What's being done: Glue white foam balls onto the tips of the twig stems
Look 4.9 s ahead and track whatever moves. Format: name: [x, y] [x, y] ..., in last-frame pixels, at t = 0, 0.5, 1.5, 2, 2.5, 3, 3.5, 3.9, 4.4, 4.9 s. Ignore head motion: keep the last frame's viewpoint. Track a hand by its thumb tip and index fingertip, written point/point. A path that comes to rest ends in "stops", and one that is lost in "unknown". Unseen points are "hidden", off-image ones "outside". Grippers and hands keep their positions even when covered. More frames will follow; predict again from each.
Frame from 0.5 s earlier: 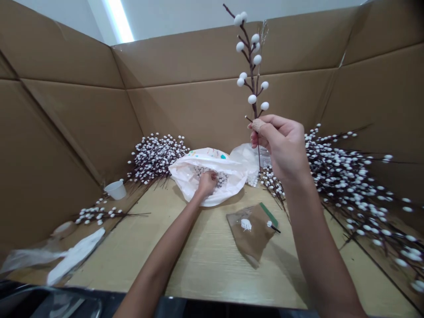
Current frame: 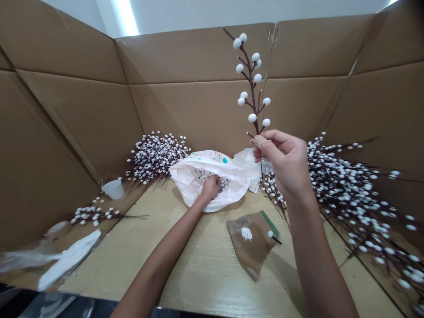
brown twig stem with white balls: [254, 101] [239, 108] [228, 114] [230, 112] [224, 115] [223, 119] [219, 121] [220, 124] [218, 126] [222, 123]
white foam ball: hidden hidden [221, 149] [221, 147] [221, 147] [224, 148] [224, 149] [225, 150] [227, 151] [229, 151]
right hand: [254, 140]/[254, 145] [244, 145]/[245, 151] [236, 145]/[238, 150] [236, 144]/[237, 146] [234, 147]/[234, 151] [233, 149]/[232, 153] [233, 153]/[232, 156] [233, 154]/[233, 157] stops

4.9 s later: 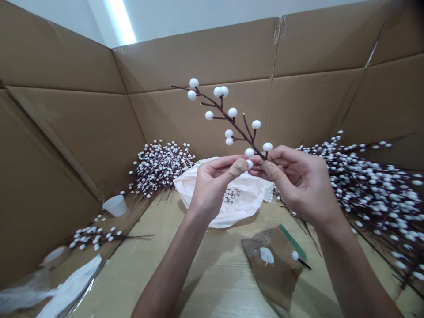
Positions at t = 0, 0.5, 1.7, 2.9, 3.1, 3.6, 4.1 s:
brown twig stem with white balls: [239, 131] [236, 136] [238, 136] [239, 137] [237, 135] [228, 137] [210, 146]
white foam ball: [250, 164] [249, 164] [253, 166] [256, 166] [255, 166] [240, 167] [222, 176]
left hand: [249, 162]/[247, 159] [250, 163]/[248, 160] [254, 164]/[254, 163] [258, 165]/[254, 163] [257, 165]/[254, 162] [237, 165]/[238, 155] [217, 148]/[220, 151]
right hand: [257, 165]/[259, 170] [255, 168]/[259, 173] [257, 169]/[262, 173] [254, 172]/[262, 174] [253, 169]/[260, 172] [245, 171]/[249, 177] [231, 185]/[231, 192]

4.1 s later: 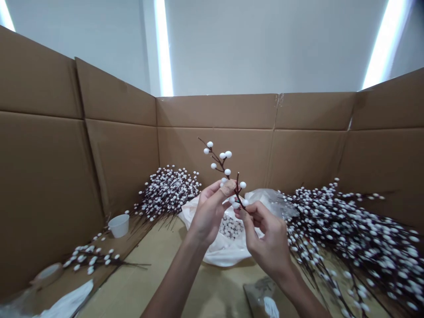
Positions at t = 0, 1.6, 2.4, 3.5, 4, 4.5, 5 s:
brown twig stem with white balls: [229, 179] [241, 186] [243, 186] [258, 195] [261, 199] stops
white foam ball: [236, 205] [230, 219] [230, 220] [257, 232] [259, 235] [259, 236] [256, 236]
white foam ball: hidden hidden hidden [288, 200] [282, 201] [278, 202] [275, 204]
left hand: [236, 183]/[236, 184] [251, 199]/[253, 201] [251, 201]/[254, 204] [272, 210]/[267, 209] [275, 214]/[274, 212] stops

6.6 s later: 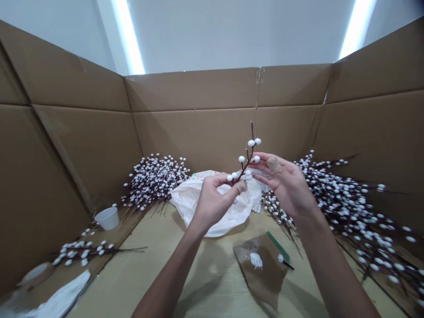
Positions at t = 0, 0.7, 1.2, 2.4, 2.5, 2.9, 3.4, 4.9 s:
brown twig stem with white balls: [240, 176] [252, 176] [261, 177] [260, 189] [261, 190] [265, 196] [273, 200] [273, 201]
white foam ball: hidden hidden hidden hidden hidden [229, 180] [242, 180] [244, 179]
left hand: [249, 184]/[246, 188] [255, 183]/[251, 192] [241, 199]/[240, 183] [229, 208]/[233, 209] [235, 207]/[239, 208] [232, 183]/[236, 175] [237, 180]/[242, 173] [239, 179]/[244, 173]
right hand: [264, 161]/[255, 159] [256, 165]/[255, 164] [261, 162]/[261, 163] [254, 173]/[255, 171] [255, 173]/[255, 172] [257, 180]/[256, 180] [259, 185]/[266, 189] [258, 192]/[268, 198]

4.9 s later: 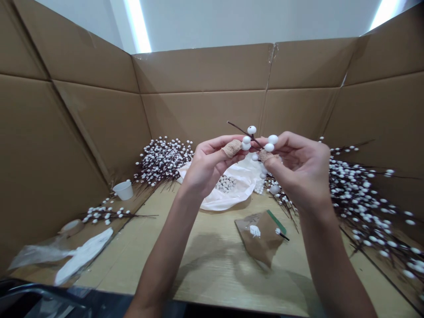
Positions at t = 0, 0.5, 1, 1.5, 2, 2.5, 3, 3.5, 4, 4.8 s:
left hand: [241, 145]/[246, 140] [243, 147]/[245, 144] [244, 149]/[246, 145] [248, 150]/[247, 147] [251, 148]/[250, 144] [246, 143]/[247, 138] [253, 146]/[248, 142] [254, 150]/[247, 145] [258, 153]/[251, 148] [248, 148]/[243, 141]
right hand: [258, 157]/[266, 160] [255, 161]/[265, 163] [254, 159]/[263, 161] [254, 159]/[261, 160] [255, 155]/[258, 155] [258, 151]/[257, 147] [256, 152]/[255, 153] [256, 153]/[255, 155] [258, 153]/[258, 155] [250, 153]/[254, 155]

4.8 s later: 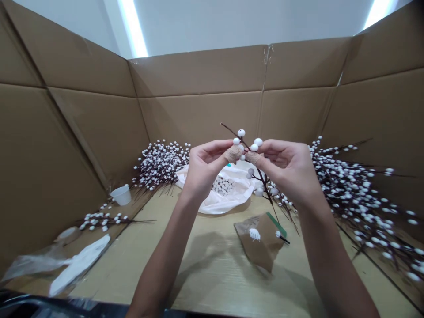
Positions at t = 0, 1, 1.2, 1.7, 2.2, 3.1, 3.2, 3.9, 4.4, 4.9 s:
brown twig stem with white balls: [258, 168] [226, 165] [218, 166] [191, 170] [186, 177] [211, 187] [215, 187] [229, 191] [226, 194] [223, 196]
white foam ball: hidden hidden hidden hidden hidden [240, 157] [244, 153] [260, 154] [257, 158] [253, 163]
left hand: [242, 152]/[238, 145] [215, 135]/[218, 136] [209, 134]/[210, 135] [202, 144]/[202, 144] [200, 150]/[197, 148] [228, 166]/[231, 168] [234, 168]/[235, 170] [250, 174]/[249, 177] [253, 175]/[250, 180] [251, 177]/[248, 183]
right hand: [245, 157]/[249, 159] [222, 164]/[222, 162] [213, 174]/[217, 154] [219, 192]/[220, 194] [212, 188]/[213, 187] [237, 164]/[237, 156] [242, 160]/[243, 152] [262, 154]/[255, 148] [260, 153]/[259, 158] [253, 158]/[256, 162]

